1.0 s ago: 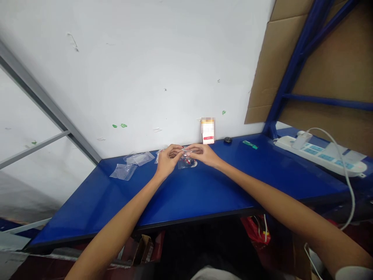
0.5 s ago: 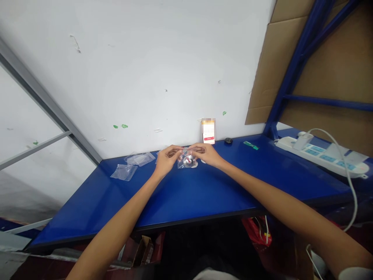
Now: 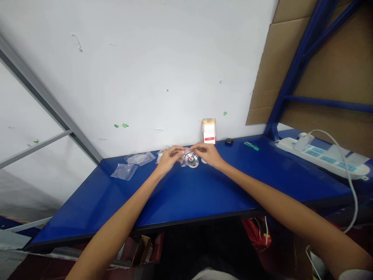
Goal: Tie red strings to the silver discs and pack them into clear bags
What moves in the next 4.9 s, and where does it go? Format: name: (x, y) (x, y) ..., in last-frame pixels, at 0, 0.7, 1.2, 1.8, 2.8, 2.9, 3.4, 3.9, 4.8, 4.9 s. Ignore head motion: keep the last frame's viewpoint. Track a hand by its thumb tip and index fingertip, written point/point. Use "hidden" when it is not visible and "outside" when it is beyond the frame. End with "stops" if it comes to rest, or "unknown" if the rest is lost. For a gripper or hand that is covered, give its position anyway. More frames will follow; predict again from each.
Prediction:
clear bag with a silver disc: (188, 158) (179, 153) (169, 161) (162, 160) stops
clear plastic bag: (145, 158) (145, 158) (145, 158) hidden (145, 158) (145, 158) (179, 160) (185, 169) (189, 158) (190, 159)
left hand: (184, 152)/(186, 151) (173, 147)/(172, 148) (166, 151)/(166, 154) (157, 145)/(158, 148) (149, 161)/(149, 157) (150, 158)/(148, 157) (181, 161)/(179, 153) (187, 163)/(188, 155) (189, 155)/(188, 157) (189, 155)/(188, 156)
right hand: (193, 151)/(189, 151) (188, 152)/(186, 146) (194, 153)/(188, 153) (192, 160)/(186, 161) (197, 158)/(192, 156) (196, 158)/(192, 157) (197, 153)/(192, 149) (194, 151)/(192, 152) (195, 152)/(188, 146) (191, 157)/(186, 146)

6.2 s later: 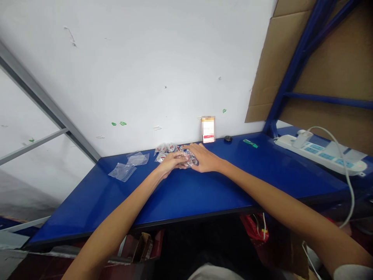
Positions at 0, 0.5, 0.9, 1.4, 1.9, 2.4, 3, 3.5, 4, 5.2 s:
clear plastic bag: (188, 159) (186, 162) (187, 160) (185, 162) (185, 162) (185, 162) (185, 161) (186, 161) (186, 159) (192, 149)
silver disc with red string: (193, 161) (192, 163) (191, 163) (190, 162) (190, 162) (190, 162) (190, 162) (189, 161) (190, 161) (196, 150)
left hand: (189, 160)/(189, 158) (190, 162)/(187, 162) (191, 160)/(184, 164) (190, 162)/(187, 160) (190, 159)/(185, 162) (188, 156)/(184, 157) (188, 164)/(186, 157) (190, 167)/(187, 159) (188, 159)/(186, 158) (178, 147)/(177, 149)
right hand: (191, 165)/(182, 149) (190, 167)/(181, 152) (189, 168)/(186, 158) (190, 168)/(186, 159) (188, 169)/(187, 160) (185, 169)/(186, 158) (186, 171)/(188, 160) (186, 172)/(186, 157) (186, 167)/(186, 158) (194, 157)/(196, 146)

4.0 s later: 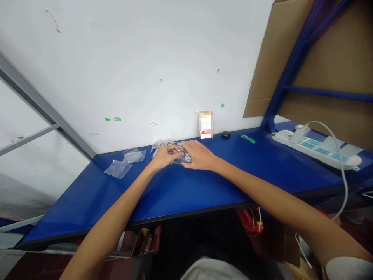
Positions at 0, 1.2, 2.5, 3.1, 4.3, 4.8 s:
clear plastic bag: (183, 156) (189, 145) (198, 139) (200, 138) (192, 157) (192, 157)
silver disc with red string: (186, 157) (194, 146) (200, 143) (200, 143) (195, 160) (195, 159)
left hand: (185, 155)/(183, 154) (174, 143)/(173, 145) (188, 157)/(191, 154) (190, 150)/(193, 148) (186, 148)/(187, 149) (189, 149)/(190, 150)
right hand: (183, 163)/(183, 154) (192, 153)/(194, 142) (197, 137)/(195, 140) (201, 133)/(195, 141) (190, 154)/(187, 162) (190, 154)/(189, 161)

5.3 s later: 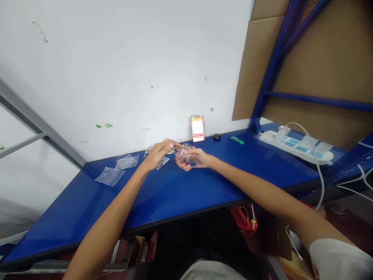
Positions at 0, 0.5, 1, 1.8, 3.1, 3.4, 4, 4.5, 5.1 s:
clear plastic bag: (185, 156) (181, 150) (177, 153) stops
silver disc with red string: (186, 158) (182, 151) (177, 154) (178, 156) (177, 152) (179, 151) (177, 152) stops
left hand: (174, 145)/(182, 148) (184, 151)/(178, 145) (177, 145)/(176, 146) (177, 147)/(173, 145) (174, 146)/(175, 145) (170, 145)/(175, 146) (175, 147)/(174, 144) (176, 147)/(177, 149) (177, 149)/(177, 149)
right hand: (182, 153)/(181, 162) (184, 144)/(180, 144) (178, 147)/(179, 146) (183, 144)/(178, 144) (181, 147)/(178, 145) (184, 146)/(179, 146) (180, 147)/(178, 146) (180, 149)/(177, 148) (179, 151)/(177, 149)

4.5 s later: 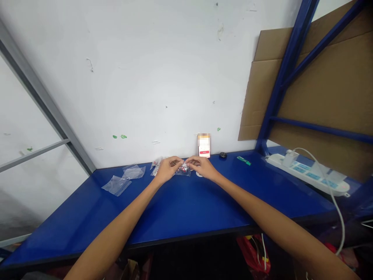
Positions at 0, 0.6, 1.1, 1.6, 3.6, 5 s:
clear plastic bag: (183, 168) (184, 169) (184, 167) (166, 175) (163, 174) (163, 174)
clear plastic bag: (135, 172) (135, 172) (135, 172) (135, 172) (138, 176) (185, 177)
silver disc with red string: (184, 168) (184, 169) (184, 168) (164, 176) stops
left hand: (184, 162)/(184, 164) (185, 164)/(184, 164) (183, 164)/(182, 164) (166, 167)/(168, 167) (137, 175)/(141, 170) unknown

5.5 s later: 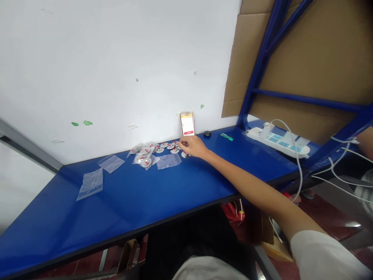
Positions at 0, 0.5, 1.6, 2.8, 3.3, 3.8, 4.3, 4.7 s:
clear plastic bag: (168, 161) (168, 161) (172, 163) (172, 161) (170, 152) (175, 163) (177, 164) (174, 154)
silver disc with red string: (185, 154) (185, 154) (182, 161) (175, 160) (170, 152) (176, 168) (178, 168) (174, 156)
right hand: (180, 143)/(182, 148) (186, 151)/(182, 149) (183, 159)/(181, 160) (186, 163)/(180, 163) (178, 150)/(177, 151) (179, 151)/(177, 151) (173, 153)/(169, 146) (169, 164)/(169, 156)

